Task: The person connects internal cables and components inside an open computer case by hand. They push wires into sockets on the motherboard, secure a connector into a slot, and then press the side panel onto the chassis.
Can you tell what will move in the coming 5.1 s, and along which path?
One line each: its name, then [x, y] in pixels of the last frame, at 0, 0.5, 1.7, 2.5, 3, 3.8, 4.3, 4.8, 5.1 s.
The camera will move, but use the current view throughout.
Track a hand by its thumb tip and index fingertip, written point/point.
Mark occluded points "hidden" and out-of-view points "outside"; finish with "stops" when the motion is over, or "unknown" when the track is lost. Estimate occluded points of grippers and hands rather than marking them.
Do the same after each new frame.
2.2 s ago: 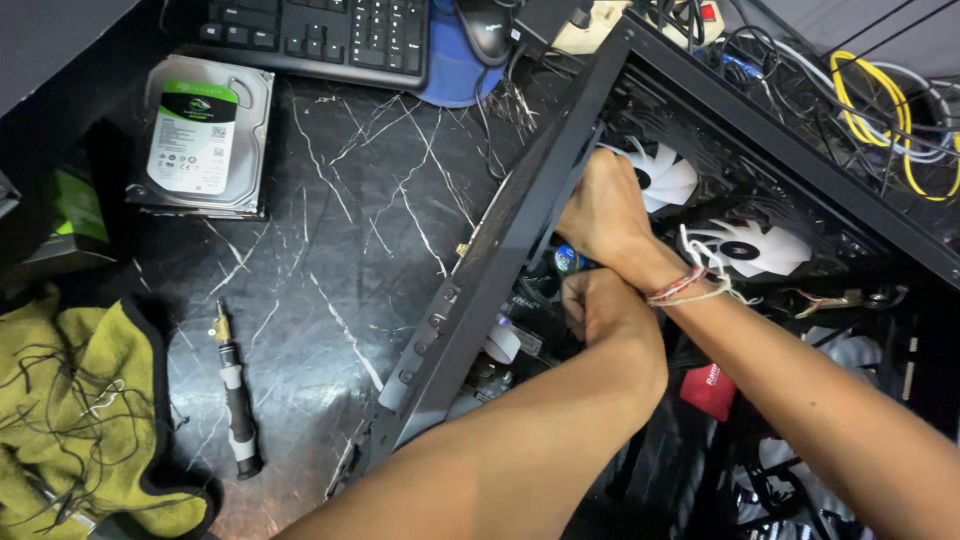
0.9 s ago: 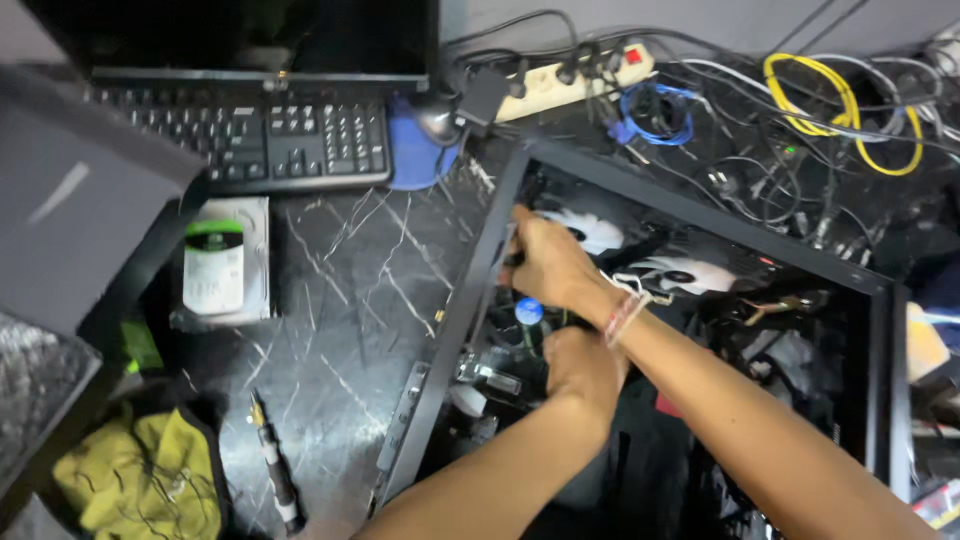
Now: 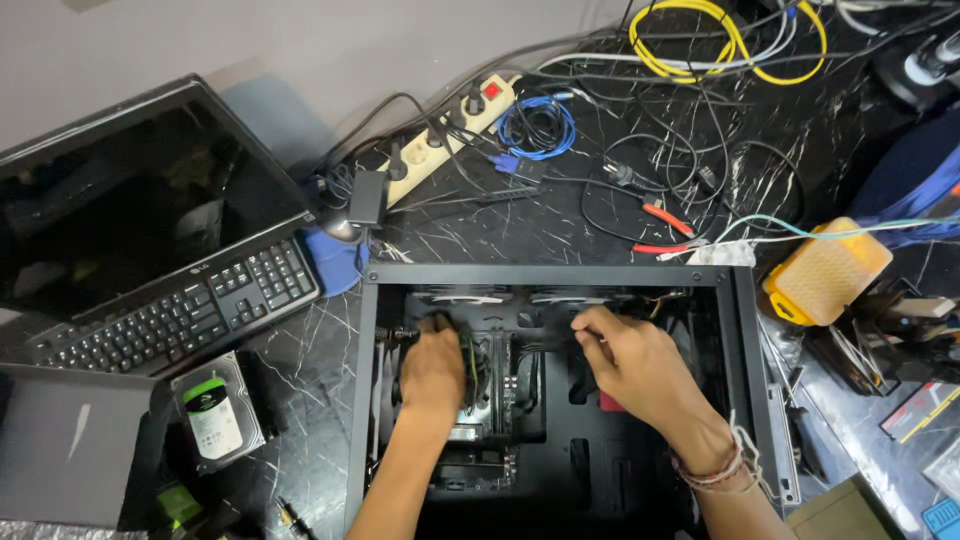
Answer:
left hand: [440, 355]/[441, 353] [433, 333]/[446, 334] [523, 446]/[527, 450] [545, 452]/[551, 461] [547, 467]/[557, 469] [496, 411]/[509, 416] [503, 417]/[506, 420] [491, 417]/[493, 410] [491, 424]/[497, 412]
right hand: [582, 342]/[577, 335] [584, 358]/[573, 347] [595, 393]/[595, 391] [590, 416]/[572, 408] [587, 415]/[560, 410] [571, 409]/[557, 399] [571, 415]/[549, 404] [564, 427]/[528, 414] [561, 436]/[521, 415]

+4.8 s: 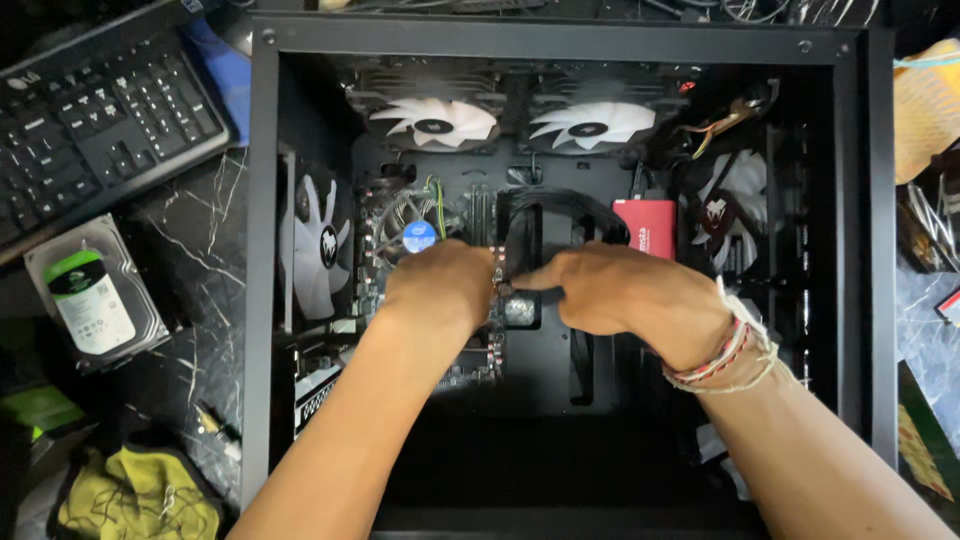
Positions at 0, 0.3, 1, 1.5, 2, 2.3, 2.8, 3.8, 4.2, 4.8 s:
left hand: [468, 286]/[470, 284] [467, 301]/[476, 288] [437, 197]/[420, 193] [461, 212]/[459, 210] [479, 240]/[492, 216] [465, 245]/[482, 216] [447, 288]/[432, 295] [465, 255]/[434, 244] [455, 286]/[427, 255] [434, 271]/[412, 273]
right hand: [571, 295]/[518, 287] [566, 309]/[509, 289] [575, 293]/[527, 280] [574, 282]/[539, 270] [553, 275]/[532, 278] [502, 287]/[483, 273] [501, 279]/[475, 244] [511, 287]/[488, 256] [506, 284]/[474, 263] [522, 265]/[480, 225]

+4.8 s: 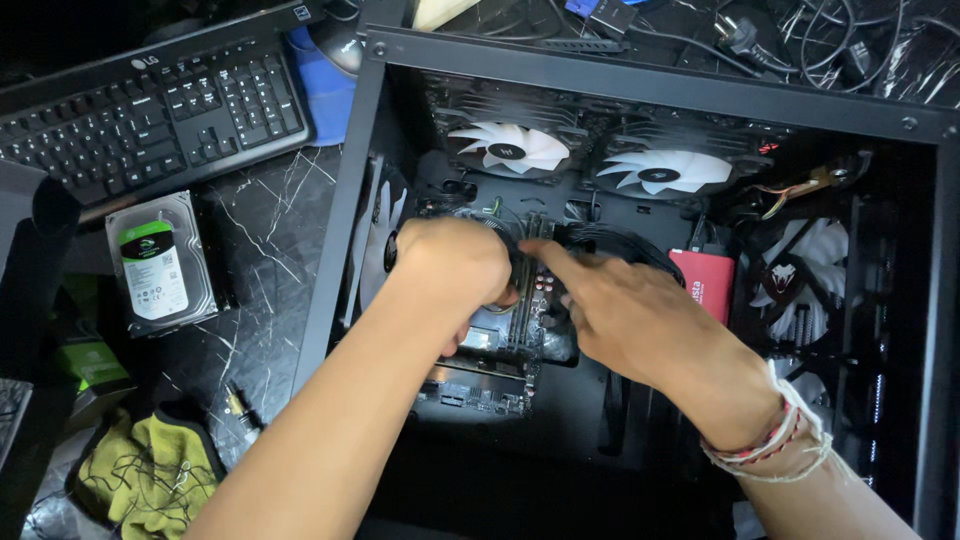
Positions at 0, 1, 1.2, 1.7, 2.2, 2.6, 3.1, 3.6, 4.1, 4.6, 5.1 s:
left hand: [485, 294]/[461, 294] [484, 316]/[474, 315] [481, 315]/[480, 311] [478, 313]/[487, 315] [493, 310]/[471, 289] [498, 307]/[473, 284] [508, 318]/[480, 289] [506, 334]/[479, 298] [527, 346]/[481, 302] [511, 314]/[492, 292] [521, 314]/[504, 292]
right hand: [579, 301]/[541, 256] [593, 307]/[531, 225] [588, 309]/[517, 239] [597, 302]/[537, 229] [522, 231]/[522, 218] [524, 221]/[518, 222] [524, 236]/[515, 228] [525, 239]/[515, 232] [521, 239]/[514, 234] [509, 235]/[515, 230] [528, 229]/[525, 232]

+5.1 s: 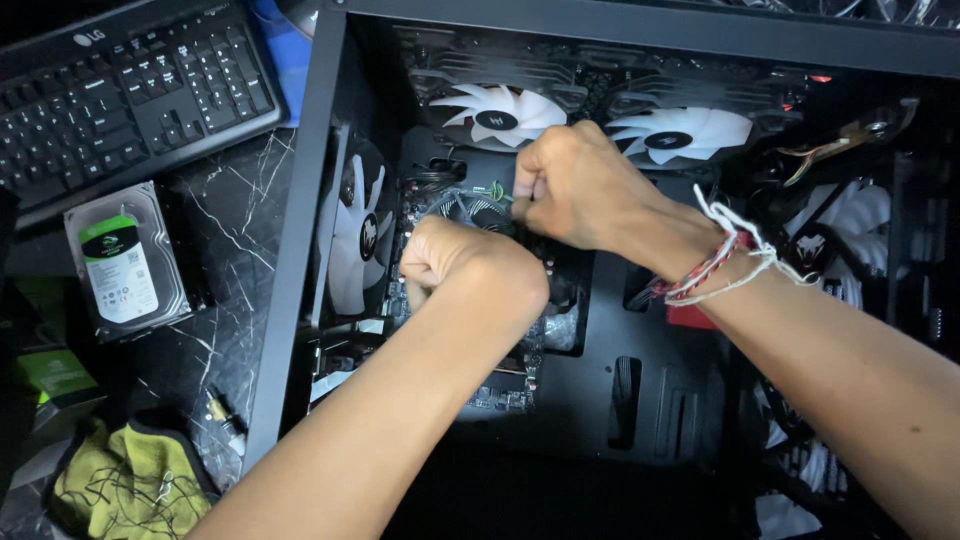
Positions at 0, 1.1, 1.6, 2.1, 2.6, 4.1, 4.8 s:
left hand: [520, 298]/[502, 276] [497, 191]/[486, 195] [483, 159]/[494, 180] [481, 155]/[492, 170] [471, 183]/[473, 182] [521, 265]/[529, 191] [532, 267]/[535, 203]
right hand: [525, 204]/[522, 208] [533, 195]/[532, 211] [534, 193]/[533, 212] [533, 194]/[540, 208] [532, 201]/[542, 211] [539, 270]/[554, 196] [539, 243]/[564, 211]

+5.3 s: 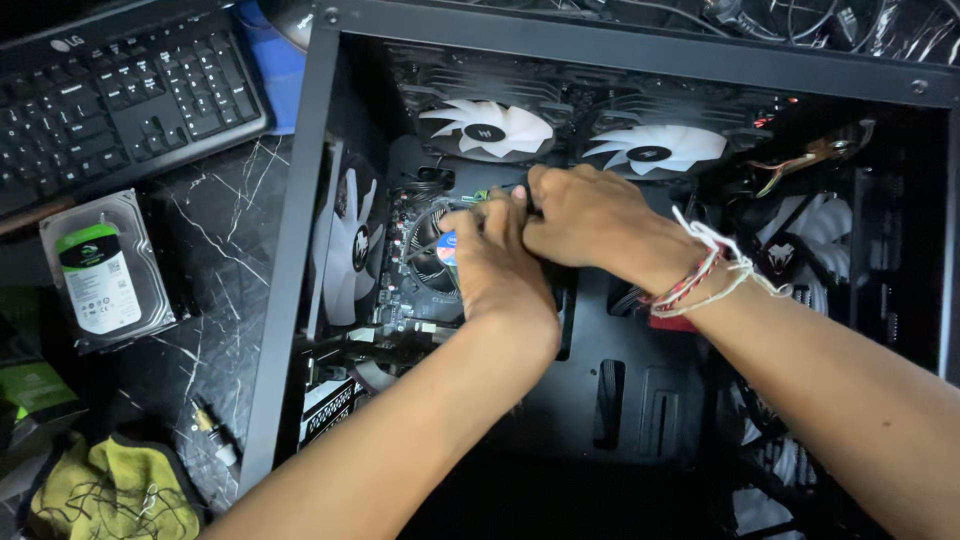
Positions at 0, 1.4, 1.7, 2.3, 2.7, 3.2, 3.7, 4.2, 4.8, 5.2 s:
left hand: [528, 265]/[525, 218] [515, 268]/[518, 200] [499, 279]/[522, 209] [513, 248]/[518, 168] [509, 253]/[503, 176] [522, 266]/[513, 190] [504, 274]/[498, 194] [523, 260]/[487, 187] [524, 259]/[490, 182] [523, 265]/[495, 182]
right hand: [526, 212]/[537, 211] [537, 211]/[539, 213] [531, 211]/[542, 216] [532, 186]/[542, 214] [535, 208]/[529, 219] [516, 201]/[537, 216] [523, 197]/[535, 221] [539, 198]/[546, 215] [526, 206]/[537, 191] [529, 205]/[538, 192]

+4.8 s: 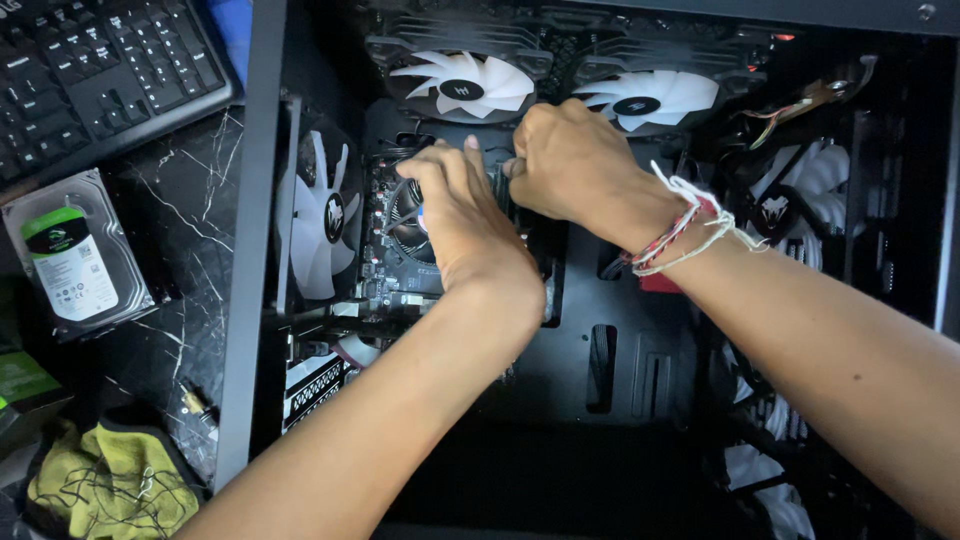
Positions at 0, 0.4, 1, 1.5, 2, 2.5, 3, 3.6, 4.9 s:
left hand: [511, 225]/[473, 145] [511, 231]/[478, 145] [517, 227]/[471, 145] [502, 222]/[472, 142] [467, 270]/[495, 155] [467, 186]/[493, 165] [482, 184]/[506, 153] [483, 181]/[480, 145] [467, 173]/[466, 137]
right hand: [510, 169]/[522, 153] [513, 167]/[522, 153] [523, 168]/[514, 167] [533, 163]/[518, 164] [552, 163]/[512, 164] [534, 159]/[529, 161] [533, 208]/[547, 185] [532, 192]/[559, 175] [522, 173]/[558, 160]

